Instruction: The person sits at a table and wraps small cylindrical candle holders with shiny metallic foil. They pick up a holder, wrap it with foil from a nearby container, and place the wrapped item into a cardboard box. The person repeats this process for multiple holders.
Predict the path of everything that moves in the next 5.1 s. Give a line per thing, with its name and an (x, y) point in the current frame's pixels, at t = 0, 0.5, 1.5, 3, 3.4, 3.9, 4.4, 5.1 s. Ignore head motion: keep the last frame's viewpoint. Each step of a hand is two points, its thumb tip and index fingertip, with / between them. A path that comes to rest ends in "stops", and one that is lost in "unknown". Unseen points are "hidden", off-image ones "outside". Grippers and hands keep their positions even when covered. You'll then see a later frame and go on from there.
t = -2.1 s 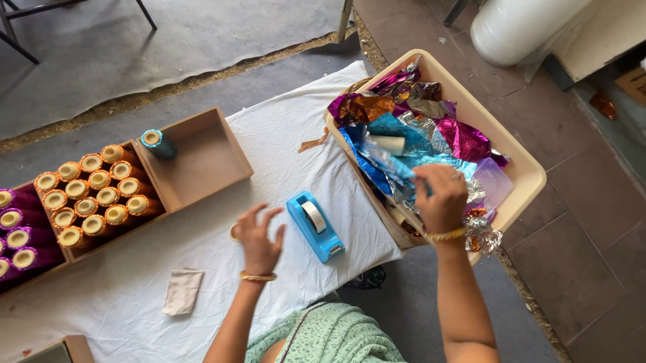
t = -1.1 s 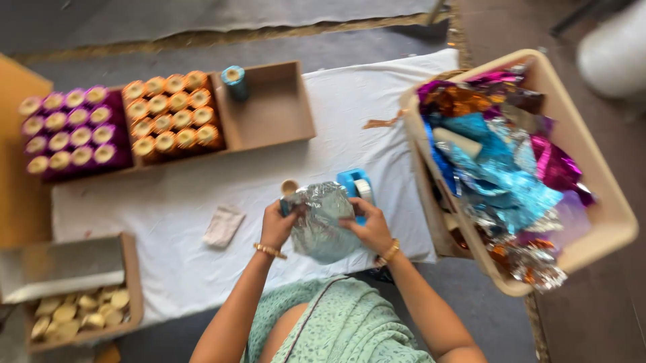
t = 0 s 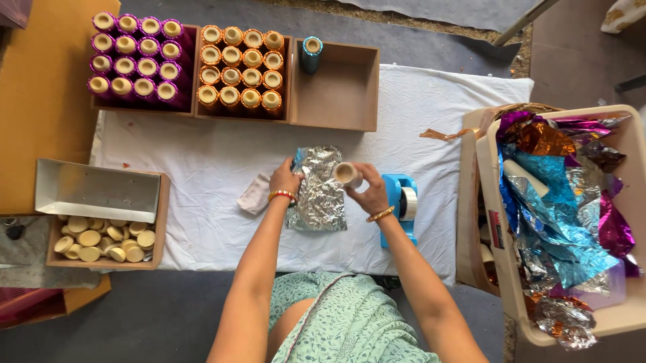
blue and silver foil wrapping sheet: (318, 189) (322, 176) (323, 176) (324, 174) (323, 172) (325, 171) (325, 178) (323, 180)
beige cylindrical candle holder: (347, 174) (326, 194) (328, 193) (325, 190) hidden hidden hidden hidden
left hand: (303, 174)/(293, 159) (311, 215)/(317, 200) (310, 208)/(317, 197) (302, 193)/(303, 180) (332, 205)/(339, 194) (329, 197)/(338, 187) (301, 189)/(308, 180) (329, 201)/(329, 185)
right hand: (345, 186)/(352, 165) (336, 206)/(332, 187) (343, 218)/(339, 190) (340, 198)/(344, 190) (343, 197)/(346, 186) (342, 202)/(340, 189) stops

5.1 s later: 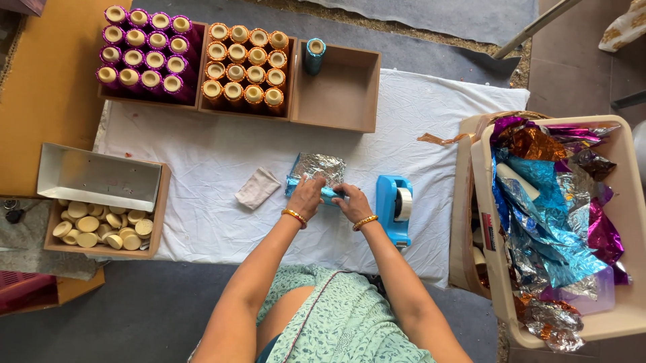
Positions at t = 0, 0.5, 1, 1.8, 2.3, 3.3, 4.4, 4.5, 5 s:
left hand: (322, 200)/(323, 184) (322, 200)/(328, 184) (323, 194)/(326, 181) (325, 187)/(326, 176) (324, 178)/(321, 175) (323, 168)/(324, 156) (323, 182)/(326, 174) stops
right hand: (332, 201)/(334, 189) (355, 194)/(339, 178) (354, 195)/(339, 176) (353, 192)/(345, 174) (330, 199)/(330, 182) (335, 189)/(333, 175) (335, 186)/(336, 164) (335, 187)/(336, 154) (334, 187)/(333, 171)

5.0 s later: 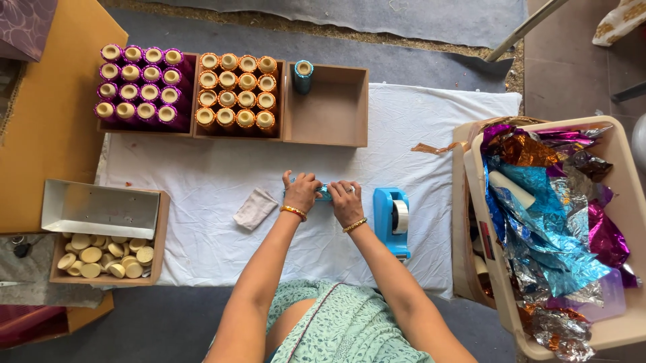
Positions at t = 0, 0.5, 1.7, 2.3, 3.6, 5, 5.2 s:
blue and silver foil wrapping sheet: (321, 192) (309, 194) (323, 141) (334, 132) (327, 147) (317, 153) (317, 153)
left hand: (320, 194)/(320, 188) (277, 191)/(274, 192) (326, 165)/(318, 142) (333, 154)/(331, 131) (295, 237)/(286, 206) (254, 216)/(240, 186) (154, 191)/(91, 176)
right hand: (330, 201)/(328, 185) (333, 199)/(328, 186) (325, 166)/(330, 149) (329, 158)/(342, 147) (320, 160)/(336, 149) (318, 229)/(320, 206) (312, 244)/(321, 204)

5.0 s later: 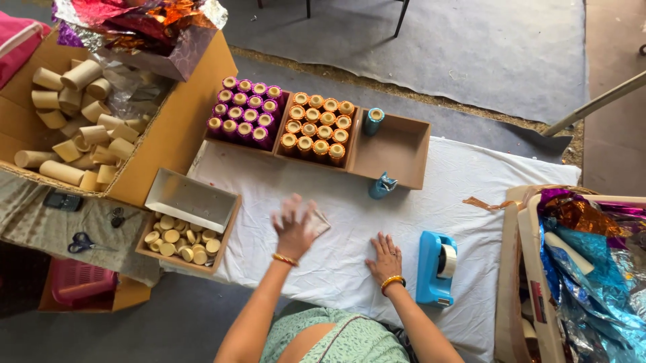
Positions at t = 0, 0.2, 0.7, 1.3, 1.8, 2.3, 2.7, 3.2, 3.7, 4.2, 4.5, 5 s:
left hand: (315, 233)/(311, 203) (247, 192)/(210, 170) (194, 234)/(175, 218) (210, 240)/(205, 229) (191, 228)/(189, 223) (217, 233)/(208, 225) (224, 236)/(213, 234) (221, 237)/(206, 225) (224, 250)/(215, 242) (219, 245)/(214, 241) (215, 235)/(213, 230) (333, 235)/(339, 217)
right hand: (367, 260)/(372, 239) (359, 273)/(373, 236) (365, 273)/(378, 228) (365, 273)/(378, 227) (363, 273)/(378, 227) (363, 273)/(376, 228) (362, 274)/(376, 228) (358, 253)/(369, 228) (352, 235)/(367, 211) (382, 221)/(415, 213) (370, 238)/(386, 224) (371, 279)/(394, 256)

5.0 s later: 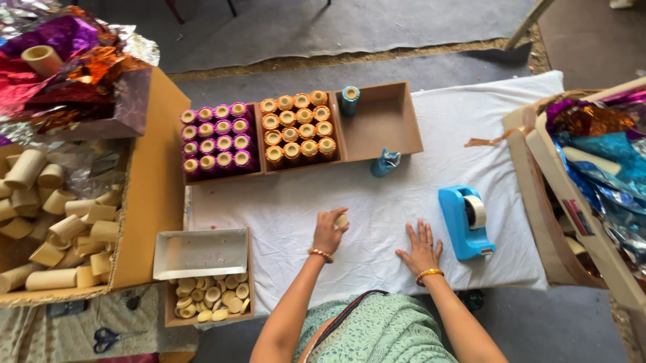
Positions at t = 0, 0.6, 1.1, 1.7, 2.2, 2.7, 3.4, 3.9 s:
round cream cap: (342, 220) (340, 219) (340, 219) (346, 214) hidden hidden (275, 220) (275, 220)
left hand: (345, 227)/(345, 208) (334, 229)/(319, 211) (308, 235)/(293, 226) (345, 221)/(348, 206) (350, 220)/(347, 208) (292, 223)/(283, 211) (338, 240)/(336, 231) (382, 245)/(383, 240)
right hand: (396, 251)/(408, 222) (390, 244)/(397, 219) (365, 222)/(358, 213) (379, 246)/(386, 216) (378, 245)/(386, 214) (374, 234)/(376, 210) (378, 233)/(376, 215) (582, 258)/(576, 248)

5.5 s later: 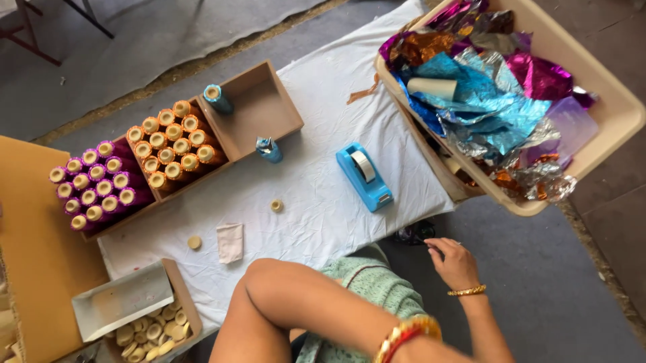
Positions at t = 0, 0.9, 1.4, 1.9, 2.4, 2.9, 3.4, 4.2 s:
crumpled silver and orange foil: (542, 183) (542, 183) (542, 183) (495, 171) (497, 180) stops
large crinkled light blue foil sheet: (498, 111) (498, 111) (498, 111) (498, 111) (498, 111) (465, 112) (462, 122) (467, 118)
right hand: (429, 249)/(426, 242) (429, 203)/(427, 195) (568, 133)/(571, 128) (501, 175)/(496, 162) (532, 133)/(533, 116) (491, 113)/(490, 100) (470, 136)/(474, 123) (320, 237)/(311, 234)

